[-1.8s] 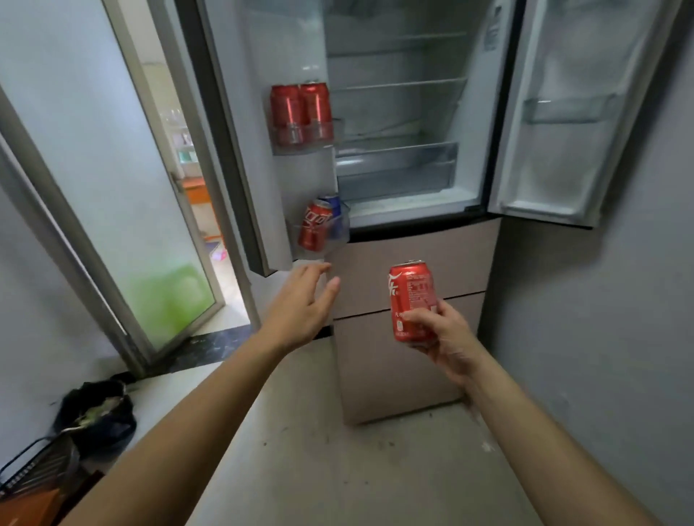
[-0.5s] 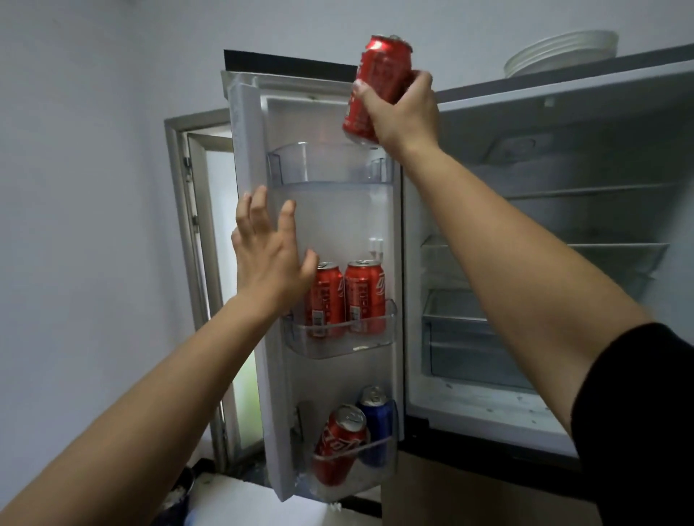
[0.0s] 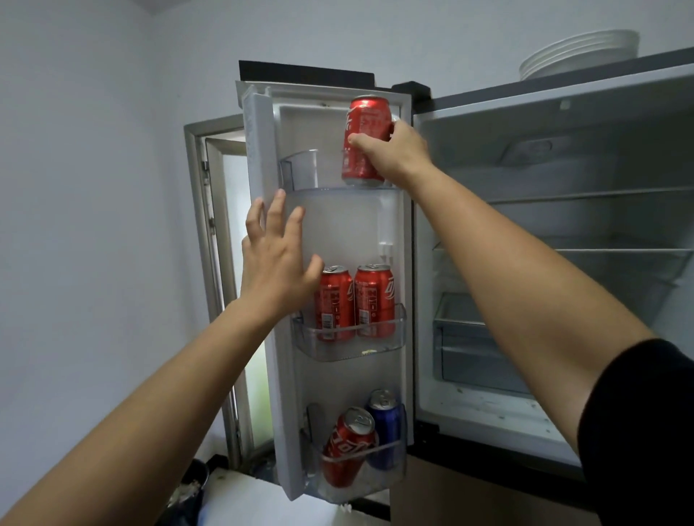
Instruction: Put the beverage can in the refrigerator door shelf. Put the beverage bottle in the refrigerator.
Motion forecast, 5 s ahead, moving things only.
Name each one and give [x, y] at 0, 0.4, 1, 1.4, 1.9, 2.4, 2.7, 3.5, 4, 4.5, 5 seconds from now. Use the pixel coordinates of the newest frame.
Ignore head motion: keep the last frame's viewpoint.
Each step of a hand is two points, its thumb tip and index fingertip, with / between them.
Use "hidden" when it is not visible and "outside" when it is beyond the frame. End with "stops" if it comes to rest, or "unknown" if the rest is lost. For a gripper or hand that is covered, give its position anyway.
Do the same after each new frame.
red cola can: [367, 139] [321, 151] stops
left hand: [318, 253]/[296, 207] [266, 264]/[245, 225] outside outside outside outside outside outside outside outside outside
right hand: [349, 135]/[371, 130] [347, 194]/[381, 165] [91, 403]/[118, 354] outside outside outside outside outside outside outside outside

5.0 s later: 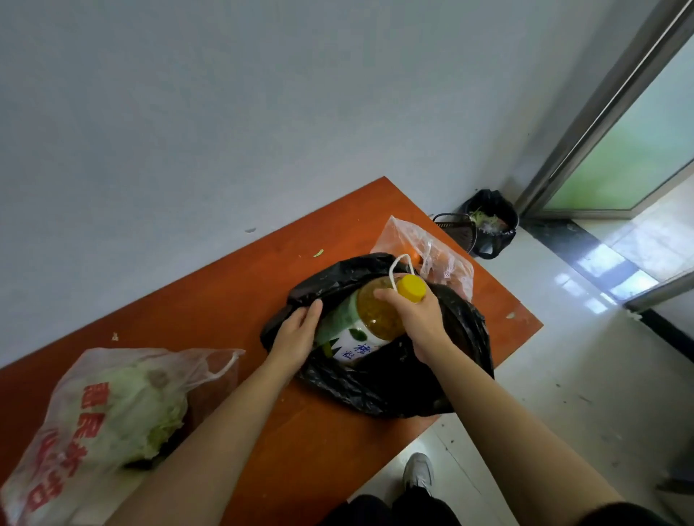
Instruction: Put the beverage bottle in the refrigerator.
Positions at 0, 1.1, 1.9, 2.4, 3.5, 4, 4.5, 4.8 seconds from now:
large tea bottle with yellow cap: [363, 320] [526, 244] hidden hidden hidden hidden hidden hidden
black plastic bag: [377, 349] [430, 376] stops
left hand: [328, 300]/[318, 301] [452, 207]/[431, 240] unknown
right hand: [375, 291]/[387, 283] outside/[693, 196] unknown

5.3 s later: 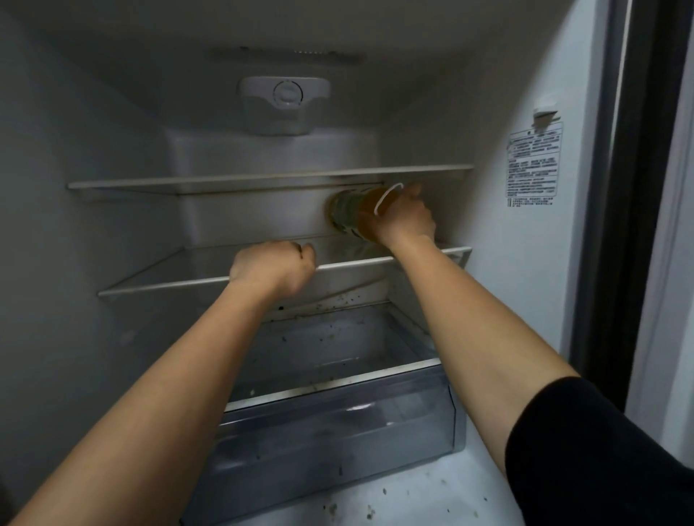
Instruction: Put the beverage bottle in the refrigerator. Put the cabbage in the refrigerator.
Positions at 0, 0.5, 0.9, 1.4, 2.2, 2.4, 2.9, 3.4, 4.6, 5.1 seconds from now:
left hand: [308, 241]/[294, 258] [297, 251]/[284, 261] [311, 483]/[279, 445] outside unknown
right hand: [362, 213]/[407, 193] [387, 252]/[408, 239] [406, 439]/[421, 389] outside unknown

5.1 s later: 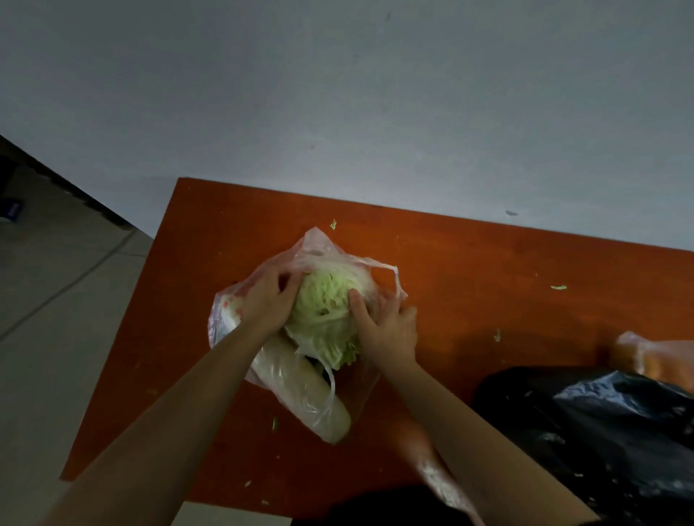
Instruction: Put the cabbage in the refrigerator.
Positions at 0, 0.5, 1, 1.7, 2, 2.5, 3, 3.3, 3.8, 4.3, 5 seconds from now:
green cabbage: [324, 312] [333, 312] [351, 302] [396, 308] [447, 339] outside hidden hidden hidden hidden hidden
clear plastic bag with red print: [301, 334] [302, 333] [295, 329] [316, 341] stops
left hand: [302, 271]/[300, 272] [308, 273]/[313, 274] [326, 260]/[322, 268] [383, 240]/[363, 262] [465, 274]/[393, 262] outside/[693, 494] unknown
right hand: [349, 293]/[379, 286] [312, 307]/[372, 287] [358, 279]/[378, 270] [429, 269]/[422, 275] [508, 312]/[470, 309] outside unknown

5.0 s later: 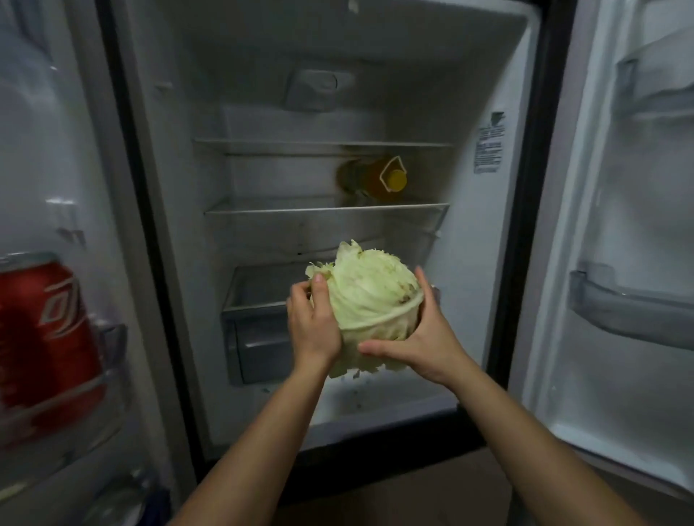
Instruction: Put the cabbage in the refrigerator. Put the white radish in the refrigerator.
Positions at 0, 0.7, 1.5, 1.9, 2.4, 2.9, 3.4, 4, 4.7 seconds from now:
green cabbage: [367, 307] [286, 263] [275, 253] stops
left hand: [316, 275]/[323, 288] [251, 240]/[257, 253] [286, 252]/[255, 241] [268, 253]/[254, 260] [282, 305]/[257, 293] [281, 444]/[245, 411] unknown
right hand: [359, 353]/[414, 264] [292, 269]/[303, 232] [295, 234]/[295, 231] [295, 242]/[302, 237] [320, 283]/[329, 264] [310, 344]/[321, 306] unknown

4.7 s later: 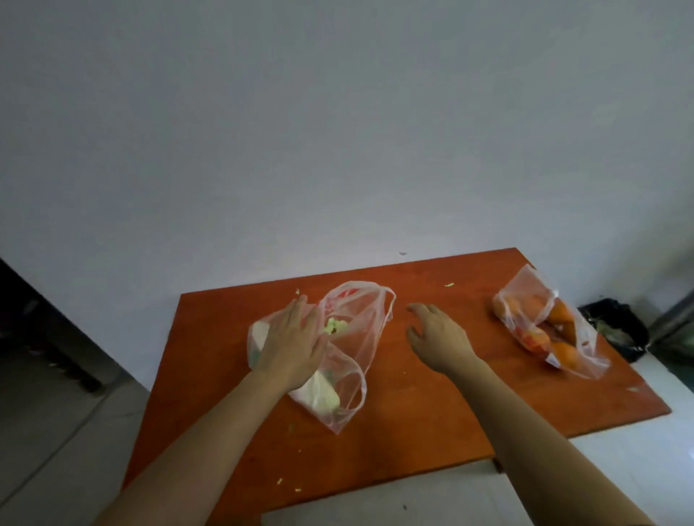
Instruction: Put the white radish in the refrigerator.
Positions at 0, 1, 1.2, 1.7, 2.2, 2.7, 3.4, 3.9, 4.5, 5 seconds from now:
long white radish: [301, 377] [287, 375] [279, 378] [314, 338] [386, 360] outside hidden hidden hidden hidden
clear plastic bag with red print: [327, 345] [295, 377] [289, 382] [289, 365] [310, 339] [310, 339] hidden hidden hidden hidden
left hand: [328, 327]/[320, 301] [263, 408]/[254, 374] [271, 405]/[268, 396] [261, 336]/[259, 342] [339, 316]/[334, 321] [619, 405]/[584, 385] unknown
right hand: [409, 325]/[408, 305] [288, 407]/[308, 381] [296, 413]/[310, 394] [316, 344]/[322, 333] [399, 373]/[408, 355] outside unknown

